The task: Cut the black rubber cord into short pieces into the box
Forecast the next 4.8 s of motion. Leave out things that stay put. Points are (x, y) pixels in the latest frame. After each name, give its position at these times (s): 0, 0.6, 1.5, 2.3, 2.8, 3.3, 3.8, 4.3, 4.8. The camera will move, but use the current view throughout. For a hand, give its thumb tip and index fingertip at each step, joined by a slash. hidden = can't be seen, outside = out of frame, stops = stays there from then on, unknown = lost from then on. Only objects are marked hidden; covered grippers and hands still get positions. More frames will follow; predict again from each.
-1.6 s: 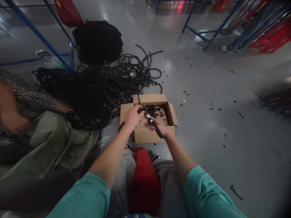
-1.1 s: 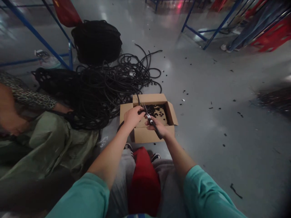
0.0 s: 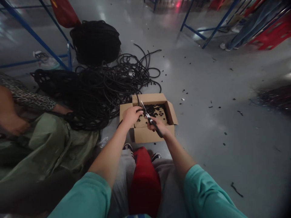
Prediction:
black-handled scissors: (150, 118) (150, 120) (151, 119) (156, 114) (161, 112) (161, 112) (155, 119) (155, 118) (155, 117)
folded black rubber cord: (130, 117) (132, 120) (133, 121) (135, 120) (142, 121) (138, 118) (134, 115) (136, 116) (137, 116)
left hand: (142, 111)/(142, 109) (142, 111)/(143, 115) (145, 112)/(146, 115) (139, 107)/(140, 109) (154, 120)/(154, 119) unknown
right hand: (150, 128)/(144, 118) (150, 129)/(145, 120) (151, 128)/(146, 118) (154, 122)/(152, 115) (155, 117)/(156, 111) (158, 118)/(157, 115) (155, 129)/(151, 120) stops

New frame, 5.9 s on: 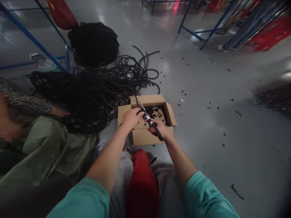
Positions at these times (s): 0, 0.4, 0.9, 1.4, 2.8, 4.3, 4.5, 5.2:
folded black rubber cord: (131, 119) (130, 118) (131, 120) (131, 120) (132, 120) (133, 120) (133, 120) (133, 125)
left hand: (143, 112)/(142, 110) (142, 113)/(141, 110) (144, 116)/(144, 119) (143, 115)/(141, 119) (145, 113)/(144, 115) stops

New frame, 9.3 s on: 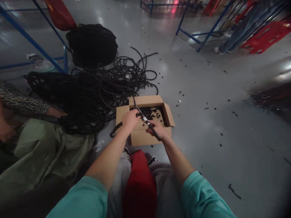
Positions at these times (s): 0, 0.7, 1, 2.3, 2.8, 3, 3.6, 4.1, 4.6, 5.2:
folded black rubber cord: (125, 122) (128, 125) (130, 124) (130, 122) (133, 126) (133, 126) (134, 127) (134, 125) (131, 125) (129, 123)
left hand: (139, 116)/(139, 113) (139, 117)/(140, 115) (141, 116)/(142, 116) (140, 115)/(140, 113) (142, 114)/(140, 112) (141, 114)/(141, 112) (143, 113)/(143, 113) (138, 111)/(138, 108) (140, 111)/(136, 111) (140, 115)/(139, 114)

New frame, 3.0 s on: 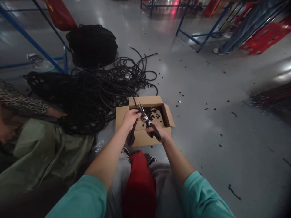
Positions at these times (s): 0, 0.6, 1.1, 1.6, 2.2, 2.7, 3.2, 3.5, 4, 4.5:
folded black rubber cord: (133, 127) (134, 127) (134, 125) (131, 126) (128, 123) stops

